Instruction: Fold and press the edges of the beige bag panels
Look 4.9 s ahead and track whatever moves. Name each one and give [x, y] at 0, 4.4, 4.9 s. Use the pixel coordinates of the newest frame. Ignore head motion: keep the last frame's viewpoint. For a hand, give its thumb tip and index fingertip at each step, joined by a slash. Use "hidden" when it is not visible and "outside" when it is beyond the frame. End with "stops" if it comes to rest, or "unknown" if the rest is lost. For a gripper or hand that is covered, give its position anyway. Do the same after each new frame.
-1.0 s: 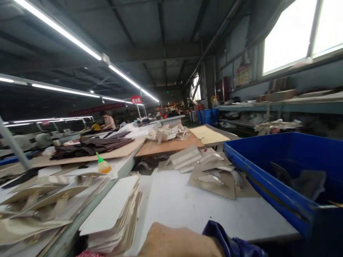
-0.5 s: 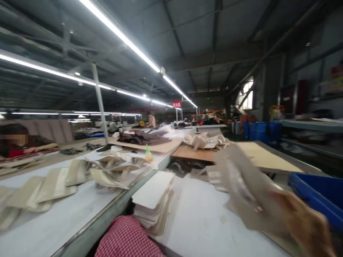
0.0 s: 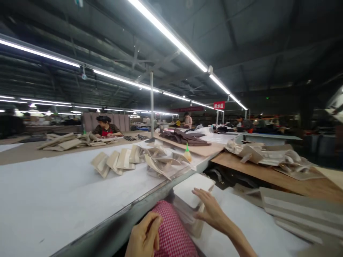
right hand: [196, 212]/[193, 193] [183, 249]/outside unknown

